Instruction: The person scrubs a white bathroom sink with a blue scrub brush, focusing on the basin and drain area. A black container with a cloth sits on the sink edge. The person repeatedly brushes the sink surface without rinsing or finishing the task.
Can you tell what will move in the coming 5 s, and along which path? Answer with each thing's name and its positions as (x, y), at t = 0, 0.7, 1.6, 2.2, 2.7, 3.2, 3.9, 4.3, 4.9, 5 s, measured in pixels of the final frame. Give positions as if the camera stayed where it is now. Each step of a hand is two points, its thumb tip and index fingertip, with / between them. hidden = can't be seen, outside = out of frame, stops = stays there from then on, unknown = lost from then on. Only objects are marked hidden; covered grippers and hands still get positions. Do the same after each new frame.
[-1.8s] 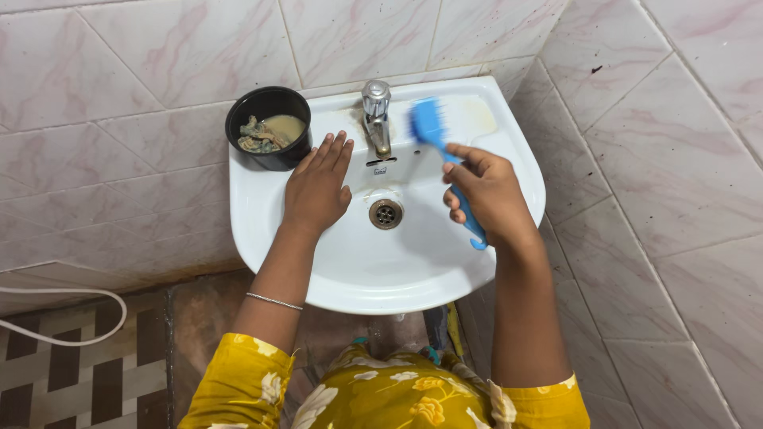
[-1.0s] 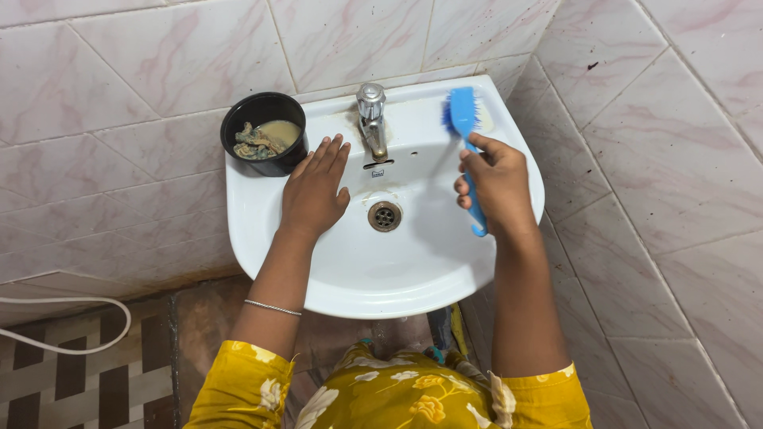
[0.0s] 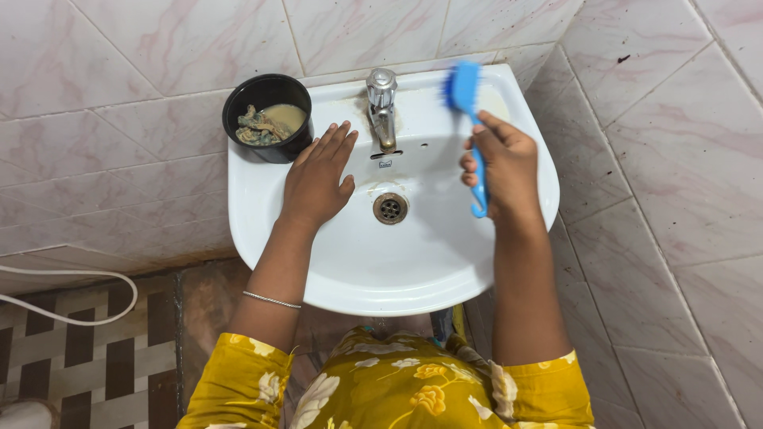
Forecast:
blue scrub brush: (475, 129) (456, 151) (497, 160) (501, 127) (497, 124) (494, 123) (440, 169) (442, 174) (504, 158) (520, 153)
right hand: (477, 131)/(477, 111) (466, 158)/(455, 143) (499, 163)/(494, 150) (501, 131)/(499, 115) (496, 124)/(492, 113) (494, 118)/(488, 112) (449, 175)/(437, 166) (449, 181)/(438, 175) (496, 166)/(500, 146) (513, 160)/(527, 135)

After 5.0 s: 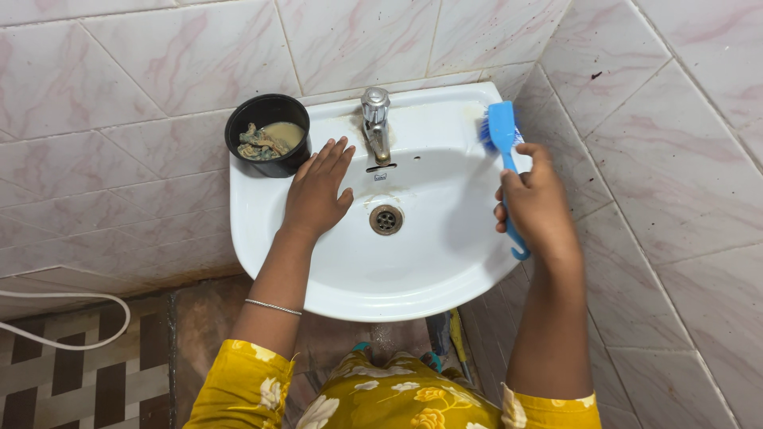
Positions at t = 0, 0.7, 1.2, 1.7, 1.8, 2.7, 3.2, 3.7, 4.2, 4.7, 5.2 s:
blue scrub brush: (509, 164) (487, 138) (489, 146) (508, 166) (504, 176) (529, 178) (527, 185) (532, 182) (511, 189) (500, 192) (463, 216)
right hand: (502, 171)/(515, 147) (483, 146)/(485, 134) (484, 154)/(487, 140) (502, 177)/(504, 158) (505, 187)/(501, 169) (523, 190)/(528, 175) (523, 198)/(526, 182) (530, 191)/(532, 179) (511, 199)/(512, 192) (503, 205)/(501, 192) (468, 232)/(462, 214)

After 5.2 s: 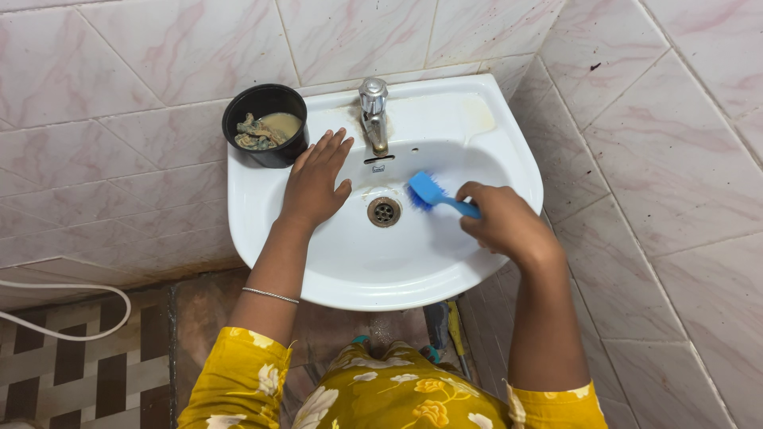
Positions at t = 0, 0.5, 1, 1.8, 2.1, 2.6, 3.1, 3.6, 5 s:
blue scrub brush: (463, 207) (458, 208) (523, 150) (505, 154) (505, 139) (506, 145) (487, 155) (496, 154) (473, 161)
right hand: (467, 223)/(462, 206) (457, 220)/(453, 201) (523, 166)/(534, 142) (508, 169)/(514, 150) (504, 149)/(511, 131) (504, 153)/(514, 138) (487, 165)/(493, 151) (501, 168)/(509, 152) (476, 177)/(481, 161)

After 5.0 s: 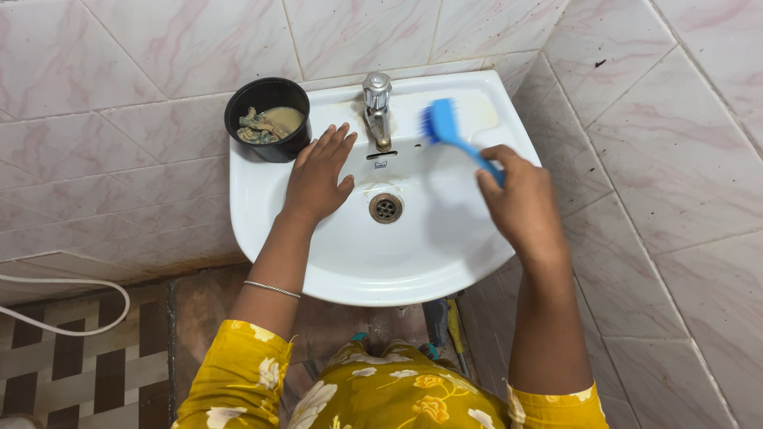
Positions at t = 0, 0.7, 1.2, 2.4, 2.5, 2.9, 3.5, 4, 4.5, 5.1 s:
blue scrub brush: (478, 157) (515, 151) (507, 130) (520, 153) (521, 147) (519, 152) (525, 152) (526, 149) (518, 147) (513, 169)
right hand: (481, 173)/(486, 157) (512, 164)/(521, 147) (507, 141)/(513, 126) (518, 166)/(527, 145) (517, 163)/(526, 144) (521, 169)/(529, 148) (530, 167)/(538, 150) (525, 163)/(534, 145) (512, 160)/(521, 143) (521, 184)/(527, 168)

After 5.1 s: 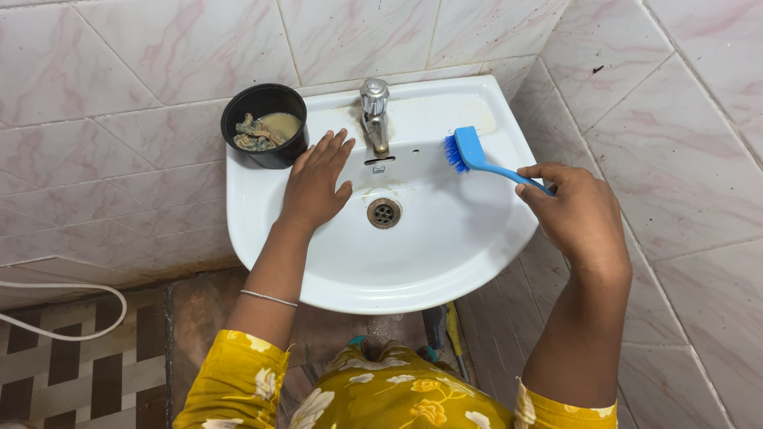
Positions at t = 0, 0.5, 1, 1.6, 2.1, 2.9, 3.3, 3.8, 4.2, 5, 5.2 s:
blue scrub brush: (511, 175) (477, 200) (402, 216) (422, 221) (460, 213) (443, 207) (450, 211) (527, 163) (516, 162) (496, 138) (492, 147)
right hand: (520, 190)/(526, 174) (487, 209)/(486, 198) (411, 225)/(408, 216) (430, 229)/(426, 218) (464, 224)/(461, 212) (452, 214)/(450, 206) (458, 215)/(458, 206) (536, 182)/(538, 164) (516, 173)/(520, 157) (494, 148)/(496, 131) (490, 162)/(494, 147)

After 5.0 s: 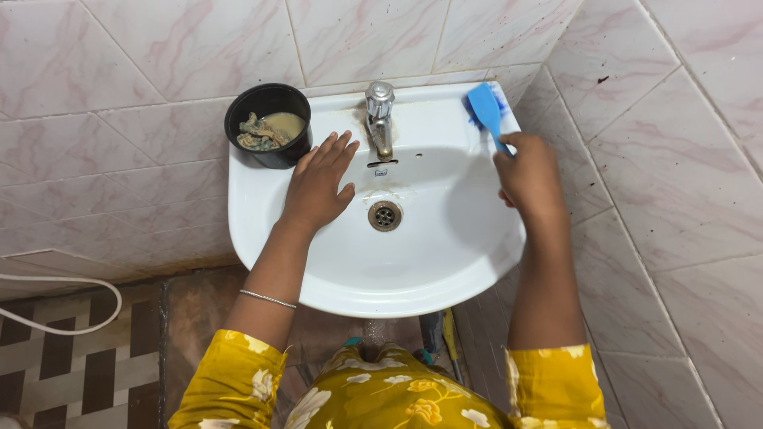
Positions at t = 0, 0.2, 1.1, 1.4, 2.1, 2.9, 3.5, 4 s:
blue scrub brush: (501, 144) (496, 153) (467, 147) (478, 150) (467, 175) (513, 168) (498, 154) (501, 158)
right hand: (498, 154)/(500, 138) (494, 167)/(498, 153) (464, 159)/(470, 142) (471, 161)/(477, 143) (474, 185)/(470, 172) (519, 177)/(519, 159) (498, 164)/(498, 150) (503, 169)/(503, 154)

